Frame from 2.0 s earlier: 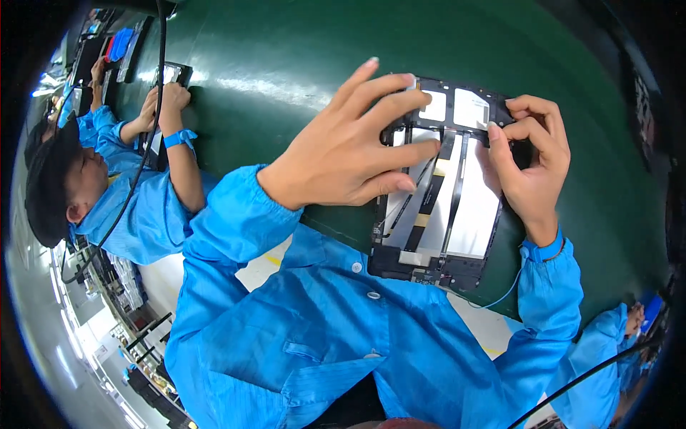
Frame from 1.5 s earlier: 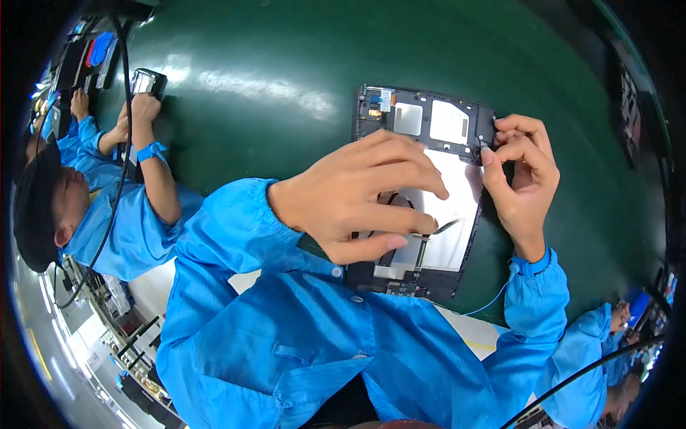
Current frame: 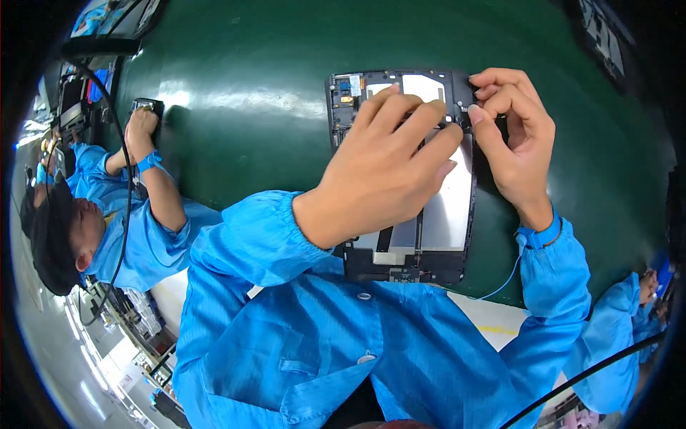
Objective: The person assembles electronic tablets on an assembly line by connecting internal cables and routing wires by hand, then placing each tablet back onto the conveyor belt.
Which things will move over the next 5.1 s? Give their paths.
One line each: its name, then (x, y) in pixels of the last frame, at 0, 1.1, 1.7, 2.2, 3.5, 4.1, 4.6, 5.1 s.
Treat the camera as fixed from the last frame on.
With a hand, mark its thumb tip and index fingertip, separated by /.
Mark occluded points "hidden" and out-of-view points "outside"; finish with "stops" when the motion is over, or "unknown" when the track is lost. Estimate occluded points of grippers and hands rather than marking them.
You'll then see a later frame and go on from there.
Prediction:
left hand: (436, 166)/(455, 135) (430, 162)/(451, 132) (432, 165)/(459, 139) (415, 143)/(444, 129) (341, 243)/(352, 225) (341, 244)/(349, 226) (341, 228)/(352, 210) (338, 208)/(356, 186)
right hand: (470, 118)/(483, 122) (419, 97)/(435, 90) (426, 99)/(437, 97) (464, 127)/(423, 70) (393, 197)/(389, 190) (386, 185)/(375, 170) (382, 172)/(371, 164) (372, 169)/(372, 160)

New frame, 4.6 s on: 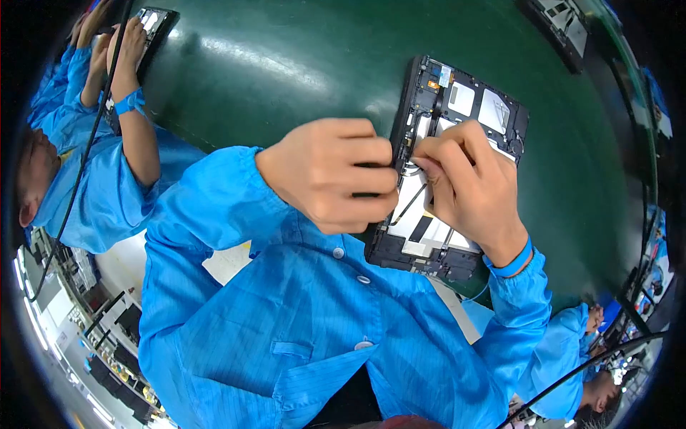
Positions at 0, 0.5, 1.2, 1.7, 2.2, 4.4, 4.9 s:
open black tablet with silver interior: (448, 172) (438, 166) (441, 173) (437, 188) (292, 150) (244, 16) (208, 117)
left hand: (368, 208)/(388, 192) (366, 186)/(398, 170) (372, 181)/(394, 172) (372, 170)/(400, 157) (373, 177)/(383, 172) (403, 147)/(428, 123) (428, 174)/(447, 150)
right hand: (425, 164)/(424, 153) (418, 158)/(426, 149) (420, 156)/(426, 148) (426, 147)/(430, 139) (434, 144)/(433, 134) (456, 117)/(464, 108) (569, 121)/(575, 108)

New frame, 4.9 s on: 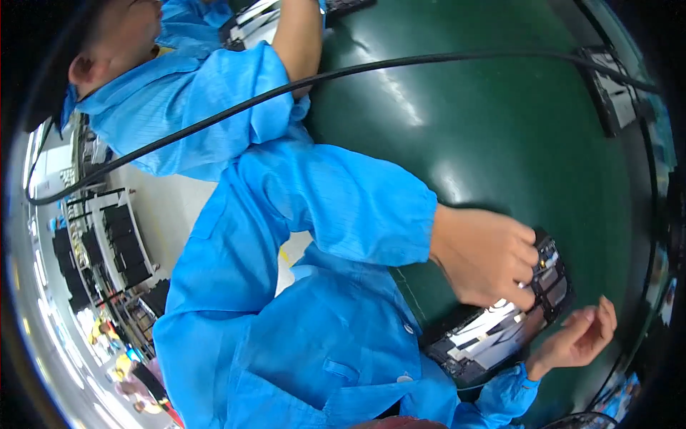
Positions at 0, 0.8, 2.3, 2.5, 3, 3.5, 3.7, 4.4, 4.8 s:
open black tablet with silver interior: (504, 316) (558, 312) (654, 161) stops
open black tablet with silver interior: (611, 89) (611, 89) (611, 89) (611, 89) (559, 18) (564, 22) (582, 43) (510, 244) (514, 323)
left hand: (492, 303)/(514, 296) (468, 319)/(519, 341) (494, 353)/(494, 351) (543, 306)/(544, 307) (531, 34)/outside (539, 29)/outside (553, 30)/(523, 4) (441, 261)/(465, 194) (477, 278)/(453, 258)
right hand: (592, 306)/(600, 301) (605, 295)/(610, 291) (575, 262)/(577, 255) (574, 248)/(577, 241) (576, 241)/(578, 234) (582, 242)/(583, 234) (582, 245)/(584, 238) (580, 242)/(587, 229) (564, 247)/(562, 237)

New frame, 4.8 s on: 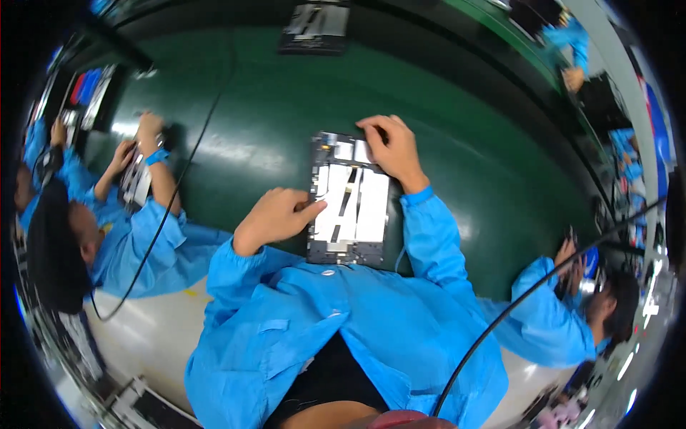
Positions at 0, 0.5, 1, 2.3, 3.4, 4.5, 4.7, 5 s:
open black tablet with silver interior: (349, 201) (344, 201) (345, 202) (348, 203) (344, 198) (341, 197) (339, 195) (334, 196)
left hand: (322, 203)/(306, 208) (313, 172)/(330, 132) (307, 174)/(330, 132) (310, 175)/(330, 132) (299, 177)/(313, 168) (303, 173)/(316, 167) (304, 177)/(319, 168) (307, 178)/(325, 165)
right hand: (370, 128)/(363, 125) (366, 154)/(373, 156) (362, 156)/(370, 158) (364, 149)/(373, 153) (366, 159)/(370, 161) (373, 159)/(378, 159) (371, 166)/(376, 166) (355, 170)/(362, 171)

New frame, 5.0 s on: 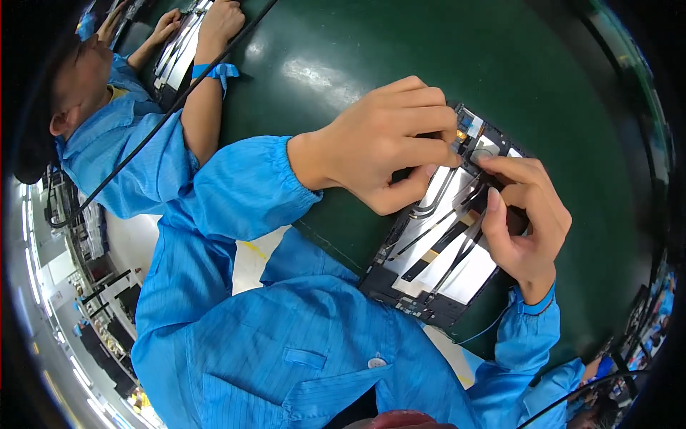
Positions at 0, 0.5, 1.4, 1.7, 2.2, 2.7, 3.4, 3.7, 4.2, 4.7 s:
open black tablet with silver interior: (450, 220) (448, 224) (445, 227) (453, 229) (450, 226) (448, 222) (447, 235) (451, 220) (453, 228) (454, 217)
left hand: (413, 165)/(452, 161) (407, 161)/(449, 158) (422, 172)/(441, 159) (429, 177)/(446, 161) (402, 169)/(432, 152) (409, 181)/(436, 158) (440, 183)/(465, 186) (432, 219)/(447, 229) (458, 223)/(477, 207) (466, 251)/(512, 256)
right hand: (490, 192)/(501, 200) (480, 197)/(483, 205) (488, 200)/(486, 206) (494, 208)/(491, 212) (495, 204)/(492, 203) (494, 202)/(492, 203) (514, 199)/(520, 211) (524, 202)/(528, 214) (527, 206)/(532, 217) (532, 208)/(536, 220)

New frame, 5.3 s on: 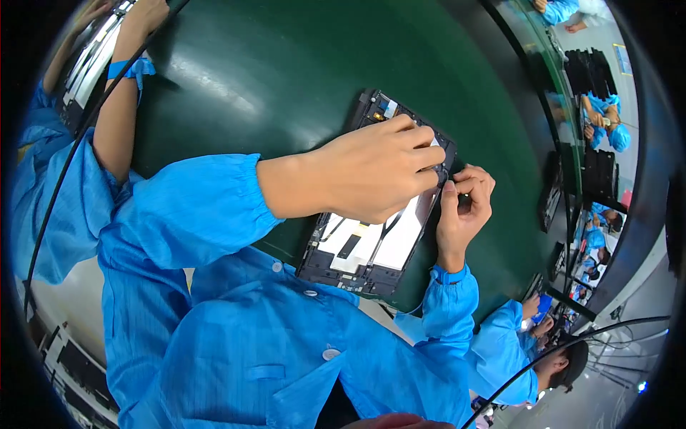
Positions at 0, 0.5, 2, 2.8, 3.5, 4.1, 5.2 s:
open black tablet with silver interior: (377, 198) (375, 198) (392, 201) (352, 181) (339, 171) (336, 172) (332, 177)
left hand: (398, 189)/(414, 179) (398, 192)/(421, 184) (418, 194)/(427, 180) (384, 194)/(394, 169) (338, 177)/(383, 159) (336, 175)/(385, 159) (355, 162)/(386, 151)
right hand: (445, 184)/(450, 193) (443, 185)/(450, 195) (462, 176)/(468, 188) (422, 138)/(425, 142) (385, 135)/(392, 130) (385, 133)/(390, 126) (377, 123)/(383, 115)

